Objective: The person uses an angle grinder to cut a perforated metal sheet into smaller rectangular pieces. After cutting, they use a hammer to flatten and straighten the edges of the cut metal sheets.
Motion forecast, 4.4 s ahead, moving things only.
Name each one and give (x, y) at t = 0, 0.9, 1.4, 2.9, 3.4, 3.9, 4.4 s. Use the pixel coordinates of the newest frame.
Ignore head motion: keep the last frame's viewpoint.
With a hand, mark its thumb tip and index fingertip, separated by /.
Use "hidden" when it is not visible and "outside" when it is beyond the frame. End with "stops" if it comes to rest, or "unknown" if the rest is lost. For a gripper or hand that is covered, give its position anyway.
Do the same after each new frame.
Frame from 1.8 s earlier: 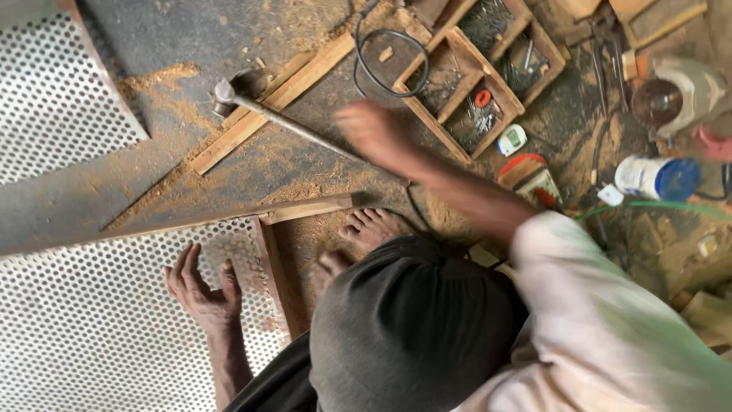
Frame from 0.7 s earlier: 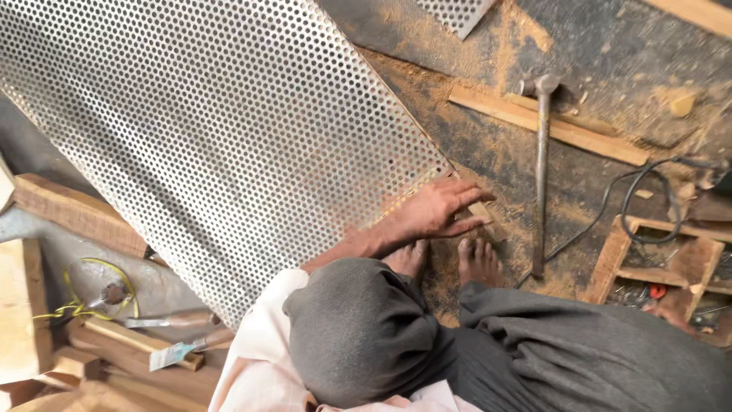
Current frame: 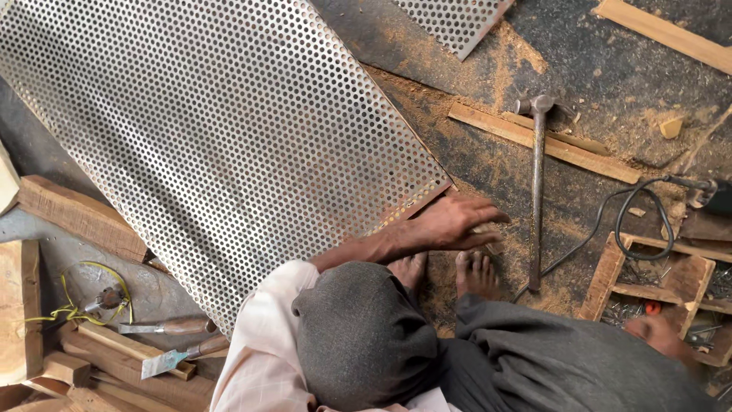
claw hammer with metal handle: (538, 183) (538, 183) (517, 148) (398, 90) (397, 99) (403, 87) (417, 89)
small steel nail: hidden (340, 86) (348, 79) (345, 68) (352, 69) hidden hidden
left hand: (494, 238)/(506, 217) (339, 87)/(339, 81) (347, 82)/(346, 78) (350, 73)/(348, 69) (358, 78)/(354, 72) (381, 109)/(334, 56) (380, 108)/(333, 52)
right hand: (527, 287)/(531, 284) (525, 189)/(549, 169) (509, 164)/(516, 138) (424, 124)/(406, 86) (422, 126)/(403, 90) (430, 124)/(411, 88) (438, 117)/(420, 79)

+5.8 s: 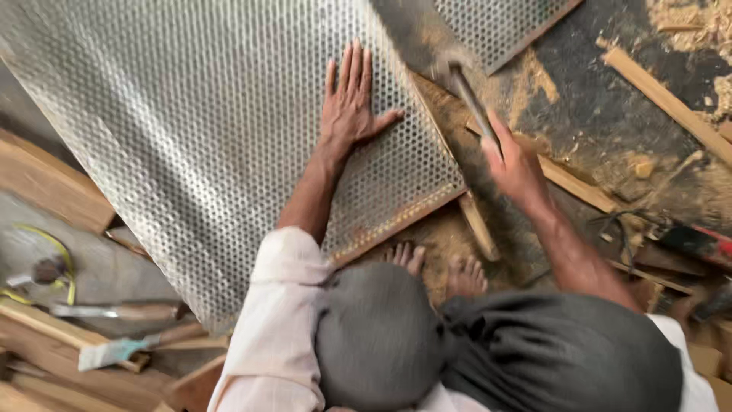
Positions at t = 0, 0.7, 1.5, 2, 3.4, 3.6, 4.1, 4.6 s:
claw hammer with metal handle: (487, 129) (493, 208) (493, 208) (493, 208) (513, 161) (466, 91) (410, 86) (415, 174)
left hand: (402, 110)/(364, 49) (408, 134)/(370, 79) (426, 187)/(411, 136) (468, 223)/(474, 202) outside outside (293, 55)/(288, 50) (272, 126)/(272, 120)
right hand: (487, 144)/(491, 118) (622, 316)/(624, 306) (607, 255)/(610, 248) (541, 242)/(537, 230) (515, 180)/(525, 159) (470, 123)/(465, 84) (432, 120)/(413, 84) (441, 188)/(418, 171)

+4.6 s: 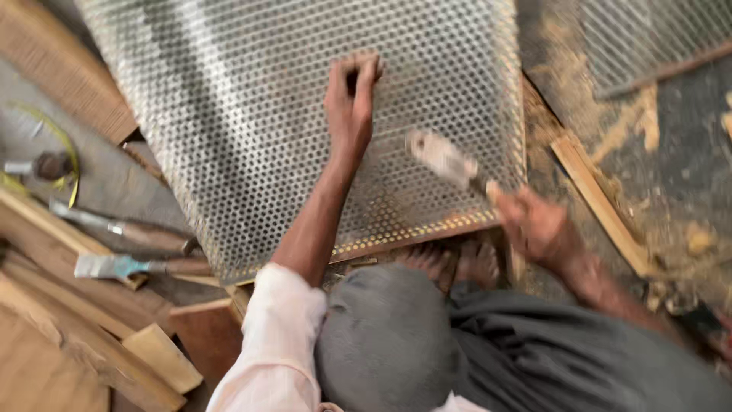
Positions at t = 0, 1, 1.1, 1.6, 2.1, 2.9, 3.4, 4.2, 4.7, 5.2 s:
claw hammer with metal handle: (486, 189) (423, 208) (427, 202) (379, 117) outside outside outside outside outside (503, 14)
left hand: (365, 77)/(366, 71) (315, 118)/(310, 115) (311, 116)/(306, 115) (318, 111)/(312, 106) (343, 80)/(337, 70) (353, 23)/(345, 9) outside outside outside outside
right hand: (500, 212)/(492, 188) (451, 225)/(429, 208) (447, 222)/(427, 199) (397, 133)/(374, 106) (361, 11)/outside outside outside outside outside (521, 53)/outside

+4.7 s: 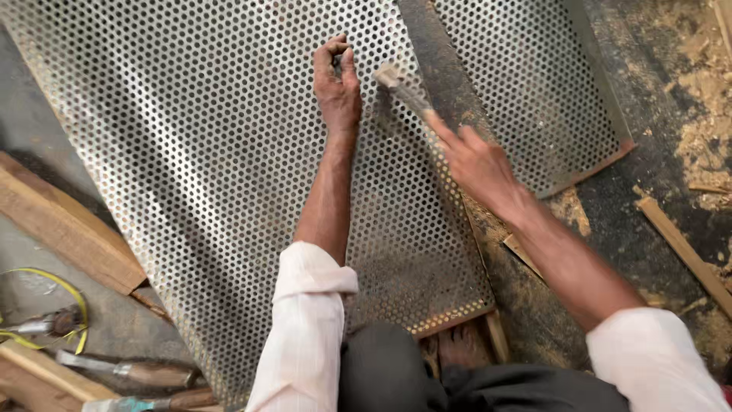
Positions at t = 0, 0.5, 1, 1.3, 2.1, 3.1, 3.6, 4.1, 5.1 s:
claw hammer with metal handle: (432, 120) (449, 165) (475, 132) (473, 122) (457, 108) (449, 105) (460, 85) (445, 112) (522, 265)
left hand: (350, 61)/(346, 53) (381, 66)/(377, 66) (402, 63)/(403, 63) (405, 72)/(405, 70) (403, 79)/(401, 73) (417, 122)/(381, 76) (420, 123)/(386, 78) (418, 126)/(379, 78) (406, 130)/(378, 86)
right hand: (450, 147)/(435, 117) (467, 186)/(453, 155) (475, 156)/(481, 116) (476, 147)/(480, 106) (458, 145)/(456, 106) (454, 125)/(458, 88) (457, 111)/(461, 74) (454, 131)/(455, 96) (520, 263)/(521, 251)

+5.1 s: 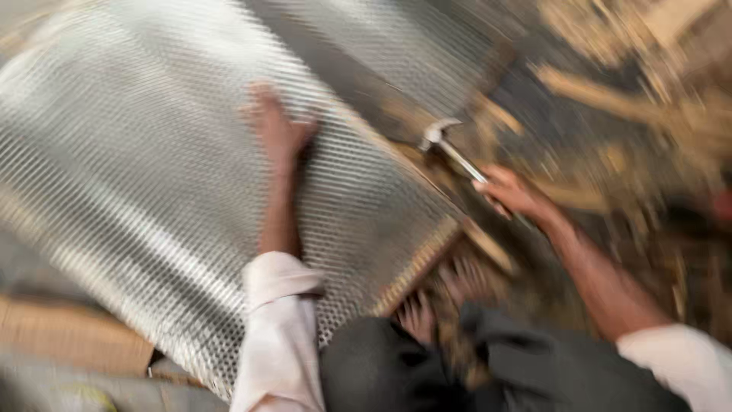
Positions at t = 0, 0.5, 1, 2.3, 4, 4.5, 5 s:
claw hammer with metal handle: (479, 176) (487, 219) (487, 219) (487, 219) (442, 122) (319, 53) (307, 58)
left hand: (311, 115)/(262, 89) (333, 161)/(294, 133) (338, 153)/(319, 127) (467, 258)/(466, 236) unknown
right hand: (469, 178)/(469, 166) (580, 260)/(582, 252) (617, 287)/(624, 282) (517, 245)/(517, 246) (434, 134)/(431, 100) (324, 74)/(299, 35) (319, 71)/(299, 32)

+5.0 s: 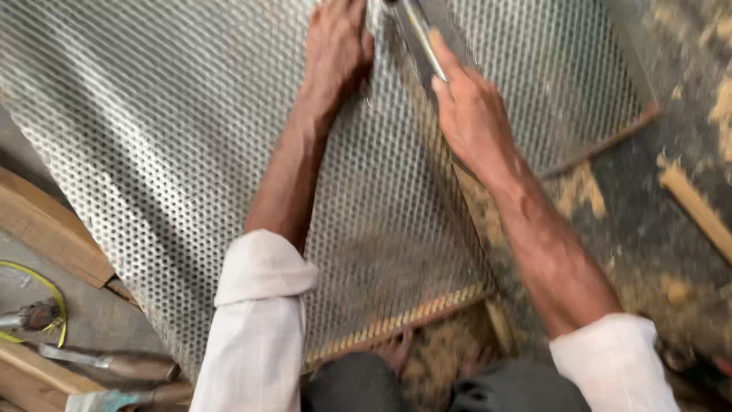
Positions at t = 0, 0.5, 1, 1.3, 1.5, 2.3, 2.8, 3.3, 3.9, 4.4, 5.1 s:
claw hammer with metal handle: (438, 63) (431, 56) (439, 19) (475, 39) (437, 48) (491, 140) (594, 241) (612, 312) stops
small steel nail: hidden hidden hidden hidden hidden hidden hidden hidden hidden (646, 409) (622, 257)
left hand: (371, 21)/outside (368, 23)/outside (361, 29)/outside (364, 26)/outside (360, 28)/outside (391, 37)/outside (495, 234)/(511, 184) (486, 236)/(498, 195) (496, 286)/(504, 249) (527, 328)/(538, 300) (557, 305)/(560, 282)
right hand: (444, 84)/(448, 31) (446, 94)/(449, 45) (458, 78)/(447, 34) (469, 85)/(467, 42) (454, 86)/(448, 45) (481, 146)/(489, 115) (569, 250)/(567, 234) (648, 397)/(649, 393) (631, 394)/(631, 400) outside (635, 263)/(631, 258)

